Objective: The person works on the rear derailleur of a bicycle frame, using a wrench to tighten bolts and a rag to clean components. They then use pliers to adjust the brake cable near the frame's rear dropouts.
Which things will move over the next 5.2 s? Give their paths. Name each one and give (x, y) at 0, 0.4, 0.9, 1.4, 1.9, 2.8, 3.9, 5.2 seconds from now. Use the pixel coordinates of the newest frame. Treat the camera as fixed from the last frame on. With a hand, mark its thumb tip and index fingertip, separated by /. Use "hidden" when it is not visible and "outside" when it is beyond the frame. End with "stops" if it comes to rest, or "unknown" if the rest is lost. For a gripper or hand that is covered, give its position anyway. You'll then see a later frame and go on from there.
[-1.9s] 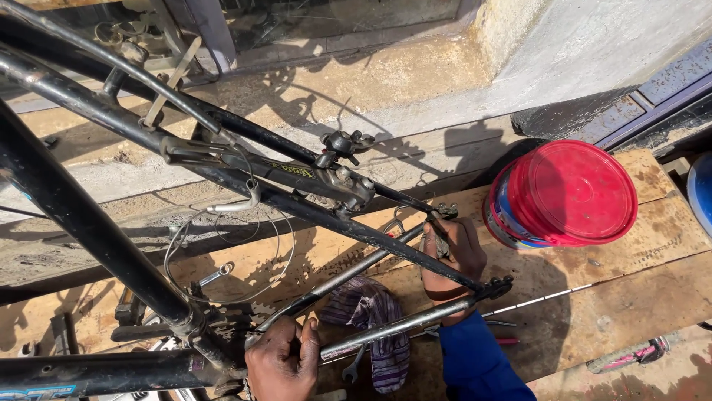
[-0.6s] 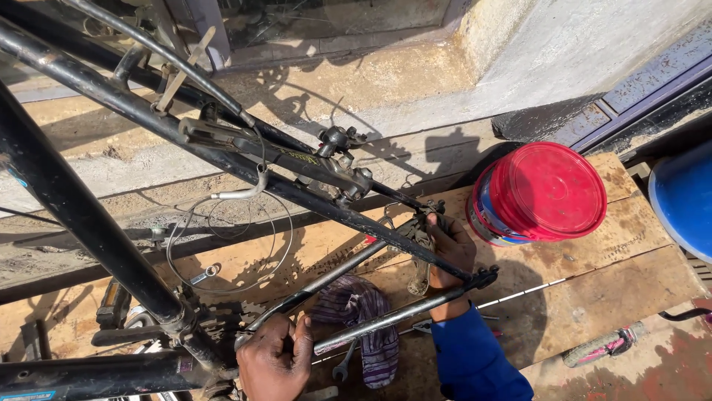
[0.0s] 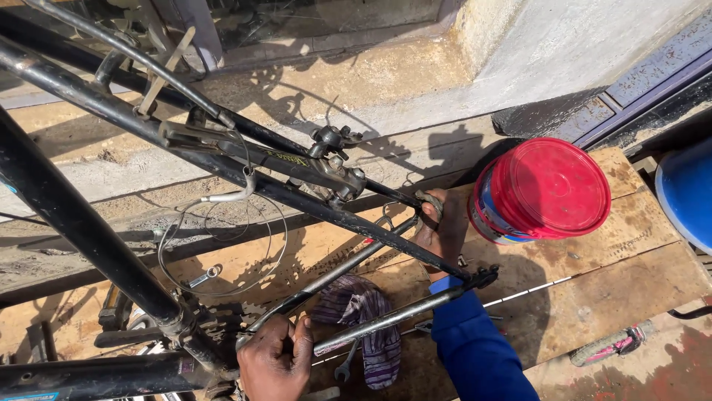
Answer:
dark grey-green rag: (431, 207) (440, 208) (432, 328) (266, 365) outside hidden outside outside
left hand: (302, 318)/(287, 351) (301, 322)/(289, 354) outside outside outside outside outside outside
right hand: (429, 201)/(430, 193) (456, 178)/(435, 201) (442, 323)/(451, 299) (319, 373)/(270, 339) outside/(210, 385) outside outside/(154, 397) outside

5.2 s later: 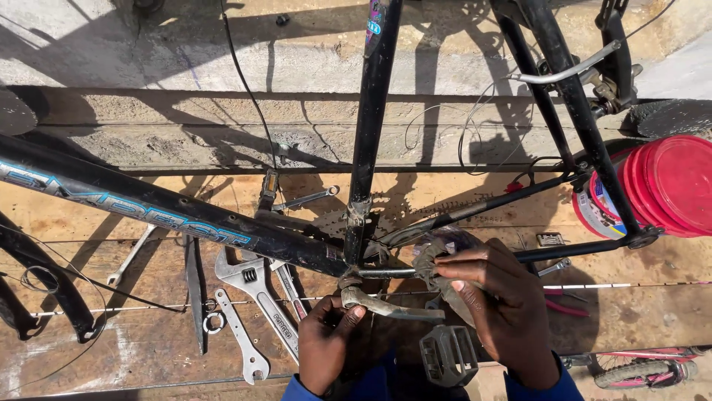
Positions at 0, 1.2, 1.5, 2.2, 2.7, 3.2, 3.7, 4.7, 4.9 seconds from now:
dark grey-green rag: (438, 273) (528, 319) (494, 310) (502, 279) stops
red-handled pliers: (562, 302) (562, 302) (562, 302) (526, 294) (517, 287) (552, 271) (537, 313) (414, 315) (390, 306)
left hand: (361, 309)/(353, 311) (477, 345)/(473, 357) (465, 344)/(463, 338) (485, 331)/(477, 328) (452, 359)/(447, 356) (569, 360)/(552, 342) (640, 399)/(621, 383) (319, 308)/(325, 299) (300, 209)/(313, 194)
right hand: (455, 278)/(438, 272) (568, 314)/(543, 305) (540, 314)/(518, 305) (572, 319)/(560, 301) (555, 315)/(553, 297) (599, 307)/(604, 320) (609, 362)/(602, 379) (397, 380)/(382, 361) (372, 352)/(359, 339)

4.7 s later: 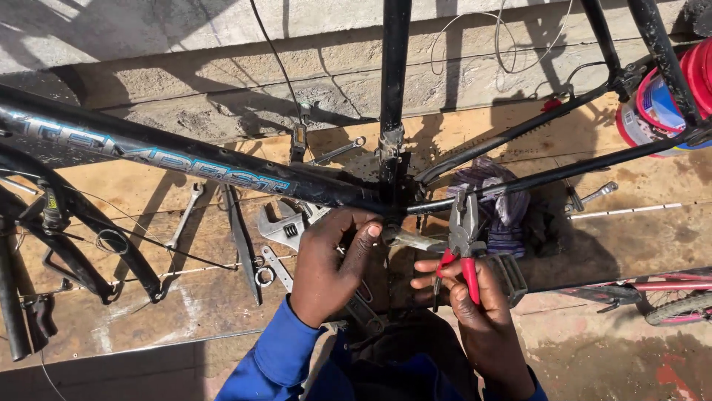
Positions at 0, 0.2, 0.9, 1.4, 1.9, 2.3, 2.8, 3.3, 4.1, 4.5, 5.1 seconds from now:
red-handled pliers: (461, 247) (427, 221) (382, 188) (370, 191) (372, 197) (396, 204) (395, 206) (446, 205) (402, 186) stops
left hand: (376, 223)/(379, 220) (348, 128)/(356, 120) (356, 108)/(355, 143) (368, 148)/(386, 109) (374, 159)/(384, 112) (377, 168)/(374, 108) (379, 162)/(374, 137) (364, 153)/(375, 135) (383, 163)/(380, 129) (395, 176)/(380, 134) (400, 174)/(380, 136)
right hand: (458, 285)/(440, 274) (428, 267)/(413, 261) (391, 229)/(384, 224) (386, 217)/(377, 217) (389, 215)/(382, 231) (404, 216)/(404, 235) (384, 232)/(392, 248) (436, 242)/(445, 258) (405, 199)/(402, 222) (409, 203)/(405, 222) (396, 208)/(396, 227)

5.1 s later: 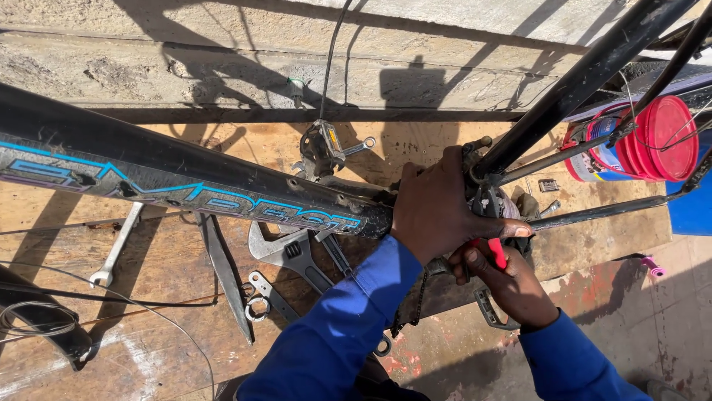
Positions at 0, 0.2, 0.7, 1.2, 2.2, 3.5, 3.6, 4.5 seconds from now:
red-handled pliers: (489, 238) (491, 242) (489, 240) (497, 239) (488, 239) (496, 249) (498, 255) (525, 250)
right hand: (470, 251)/(456, 266) (464, 268)/(459, 270) (452, 255)/(469, 270) (463, 259)/(496, 268) (469, 254)/(456, 262) (492, 263)/(460, 263) (497, 268)/(465, 269) (498, 283)/(507, 301)

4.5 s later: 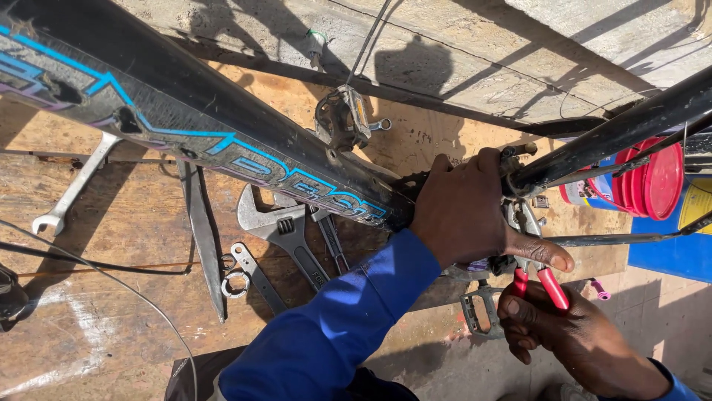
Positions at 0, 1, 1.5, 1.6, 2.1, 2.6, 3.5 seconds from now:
red-handled pliers: (535, 267) (578, 260) (509, 292) (509, 304) (663, 311) (692, 340) (565, 304)
left hand: (561, 265)/(488, 176) (550, 251)/(493, 152) (555, 189)/(507, 162) (545, 167)/(525, 141) (535, 148)/(515, 127) (551, 148)/(510, 129) (545, 139)/(562, 149)
right hand: (502, 297)/(506, 316) (559, 302)/(574, 316) (511, 307)/(474, 302) (508, 318)/(475, 303) (610, 318)/(604, 304) (649, 326)/(635, 323) (518, 302)/(528, 310)

